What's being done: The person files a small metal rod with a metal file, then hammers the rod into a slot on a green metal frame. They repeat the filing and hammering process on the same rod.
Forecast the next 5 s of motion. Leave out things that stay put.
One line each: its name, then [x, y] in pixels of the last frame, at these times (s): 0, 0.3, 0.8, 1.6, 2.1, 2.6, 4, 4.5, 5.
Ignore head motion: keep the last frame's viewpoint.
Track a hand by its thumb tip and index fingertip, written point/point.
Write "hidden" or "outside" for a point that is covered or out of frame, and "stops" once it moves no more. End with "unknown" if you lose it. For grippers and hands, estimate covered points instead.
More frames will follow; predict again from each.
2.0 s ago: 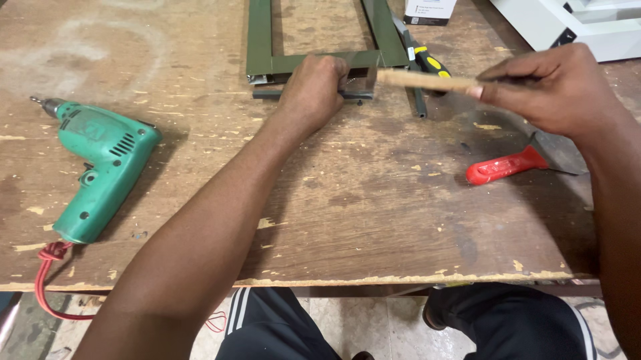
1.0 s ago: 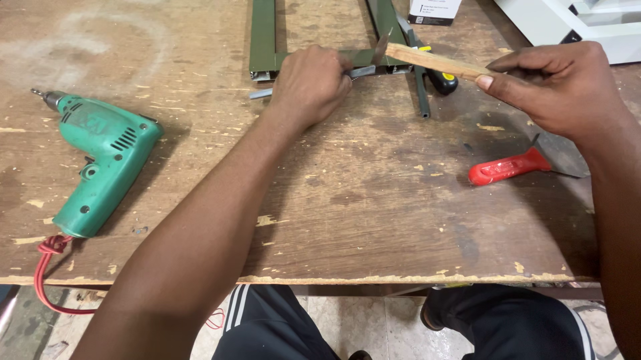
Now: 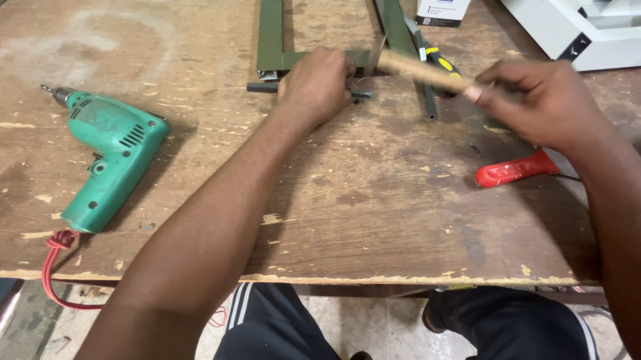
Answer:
wooden-handled hammer: [449, 82] [448, 92] [450, 89] [510, 21] [506, 78] hidden [517, 79] stops
metal file with yellow and black handle: [427, 48] [427, 48] [427, 48] [427, 48] [427, 48] [430, 50] [377, 43] [354, 72] [356, 68]
small dark metal rod: [309, 91] [308, 93] [310, 92] [309, 95] [320, 85] [322, 84] [274, 74] [263, 73] [263, 69]
left hand: [332, 91]/[344, 82] [331, 91]/[345, 84] [334, 95]/[346, 85] [335, 92]/[344, 87] [337, 87]/[353, 67] [356, 76]/[358, 77] [297, 56]/[302, 48] [295, 50]/[290, 36] [291, 45]/[291, 37]
right hand: [478, 102]/[475, 97] [473, 106]/[472, 99] [476, 106]/[479, 97] [522, 53]/[535, 48] [522, 79]/[547, 68] [446, 75]/[456, 60] [402, 86]/[389, 49] [383, 107]/[366, 71] [381, 104]/[369, 70]

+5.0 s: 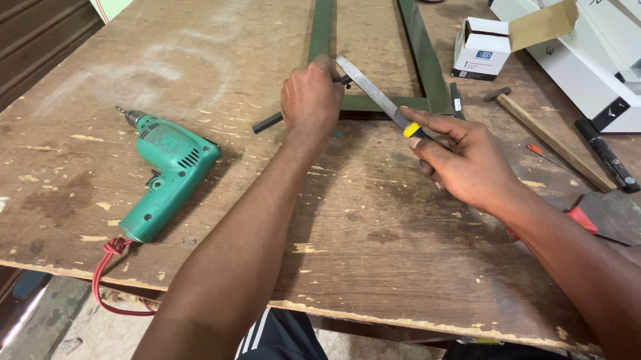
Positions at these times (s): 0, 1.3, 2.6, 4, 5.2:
metal file with yellow and black handle: [396, 116] [401, 99] [460, 70] [545, 50] [463, 66]
small dark metal rod: [302, 104] [310, 93] [347, 101] [422, 82] [352, 59]
left hand: [331, 85]/[331, 78] [340, 69]/[339, 61] [380, 92]/[378, 86] [418, 151]/[406, 49] [347, 77]/[362, 79]
right hand: [413, 146]/[403, 114] [412, 138]/[404, 101] [451, 105]/[456, 78] [479, 89]/[498, 78] [444, 108]/[465, 77]

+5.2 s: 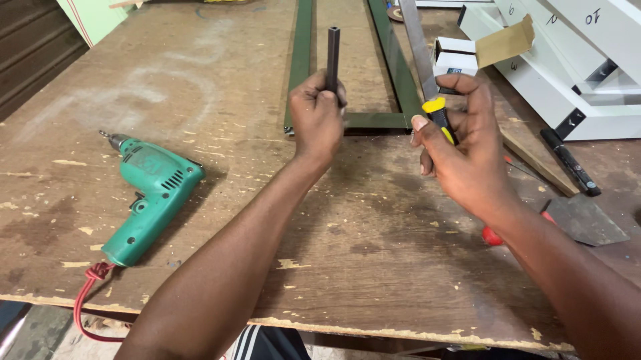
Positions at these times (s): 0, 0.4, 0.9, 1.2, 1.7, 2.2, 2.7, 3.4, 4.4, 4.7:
metal file with yellow and black handle: [430, 85] [377, 113] [384, 108] [401, 93] [387, 97] [387, 103] [392, 98] [408, 87] [416, 83] [396, 98]
small dark metal rod: [332, 78] [315, 79] [325, 82] [347, 90] [313, 79] [316, 82] [320, 89] [352, 102] [321, 98] [301, 88]
left hand: [327, 95]/[341, 96] [320, 90]/[329, 94] [323, 80]/[335, 92] [340, 91]/[347, 93] [322, 83]/[332, 87] [321, 88]/[322, 84] [326, 94]/[328, 95] [350, 101]/[348, 104] [330, 87]/[334, 89] [307, 92]/[307, 90]
right hand: [418, 122]/[436, 93] [390, 158]/[386, 111] [396, 157]/[390, 108] [407, 142]/[403, 94] [398, 145]/[396, 98] [397, 151]/[394, 105] [402, 145]/[401, 98] [415, 132]/[417, 85] [422, 127]/[423, 79] [406, 142]/[403, 97]

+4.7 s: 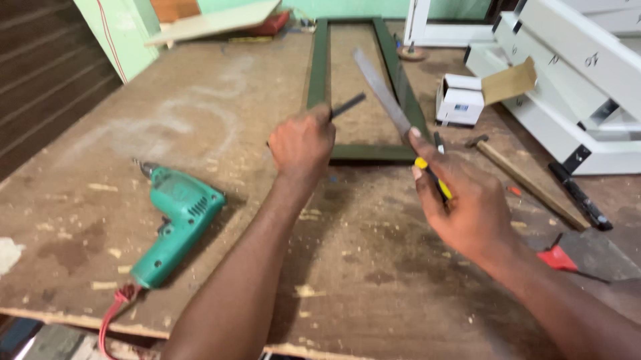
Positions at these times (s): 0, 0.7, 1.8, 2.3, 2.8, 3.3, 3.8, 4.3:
metal file with yellow and black handle: [407, 133] [409, 129] [402, 132] [434, 111] [407, 128] [403, 132] [428, 126] [415, 130]
small dark metal rod: [317, 120] [350, 143] [341, 121] [335, 133] [343, 133] [342, 118] [343, 127] [371, 146]
left hand: [322, 124]/[322, 122] [362, 132]/[367, 131] [342, 123]/[348, 129] [342, 127]/[346, 128] [353, 126]/[357, 126] [348, 120]/[347, 126] [344, 133]/[346, 141] [375, 143]/[378, 147]
right hand: [417, 173]/[413, 132] [416, 173]/[413, 132] [422, 172]/[410, 137] [442, 157]/[438, 111] [423, 177]/[407, 143] [430, 170]/[417, 131] [437, 165]/[431, 125] [426, 168]/[419, 137]

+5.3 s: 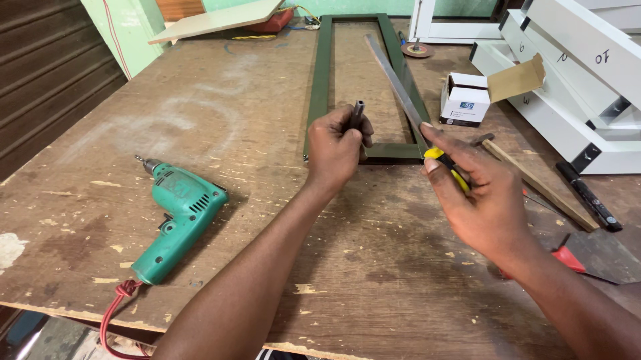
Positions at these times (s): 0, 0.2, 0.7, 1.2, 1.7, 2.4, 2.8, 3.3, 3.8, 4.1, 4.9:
metal file with yellow and black handle: [419, 126] [415, 131] [395, 142] [401, 137] [422, 124] [396, 155] [412, 140] [386, 112] [374, 129] [376, 125] [383, 121]
small dark metal rod: [354, 122] [343, 119] [343, 116] [331, 143] [343, 148] [341, 141] [336, 123] [331, 109] [325, 110] [328, 109] [309, 127]
left hand: [351, 134]/[366, 134] [334, 115]/[358, 123] [341, 119]/[358, 121] [345, 117]/[360, 127] [360, 130]/[366, 137] [346, 133]/[358, 135] [340, 130]/[343, 122] [331, 114]/[330, 111] [337, 111]/[338, 106] [345, 112]/[347, 109] [322, 104]/[319, 106]
right hand: [427, 167]/[427, 128] [426, 170]/[424, 131] [415, 187]/[402, 150] [418, 178]/[407, 143] [433, 165]/[428, 129] [414, 190]/[402, 162] [424, 182]/[417, 147] [398, 146]/[394, 111] [389, 166]/[382, 135] [390, 163]/[384, 130] [394, 161]/[387, 131]

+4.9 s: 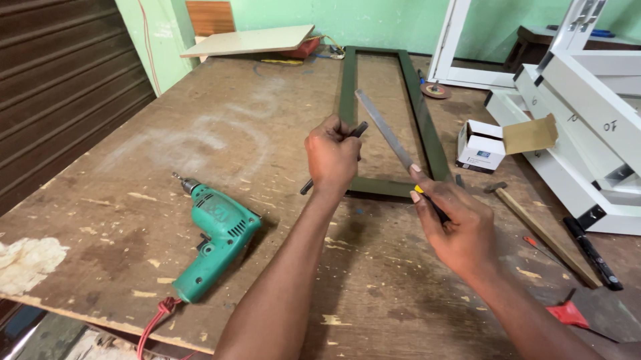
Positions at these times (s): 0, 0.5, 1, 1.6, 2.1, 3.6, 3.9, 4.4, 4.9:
metal file with yellow and black handle: [409, 164] [410, 163] [433, 152] [412, 163] [412, 161] [412, 160] [420, 152] [409, 158] [401, 160]
small dark metal rod: [335, 158] [331, 158] [353, 139] [364, 145] [365, 137] [368, 139] [388, 150] [387, 163] [350, 130]
left hand: [349, 139]/[347, 140] [360, 137]/[361, 135] [363, 145]/[361, 148] [381, 157]/[367, 159] [373, 149]/[372, 137] [375, 156]/[367, 154] [396, 162]/[394, 150] [396, 158]/[398, 153] [376, 142]/[379, 136]
right hand: [415, 201]/[413, 174] [422, 199]/[413, 173] [437, 185]/[438, 154] [424, 194]/[416, 169] [425, 194]/[415, 172] [422, 195]/[416, 167] [432, 190]/[422, 164] [426, 193]/[415, 168] [415, 194]/[406, 171]

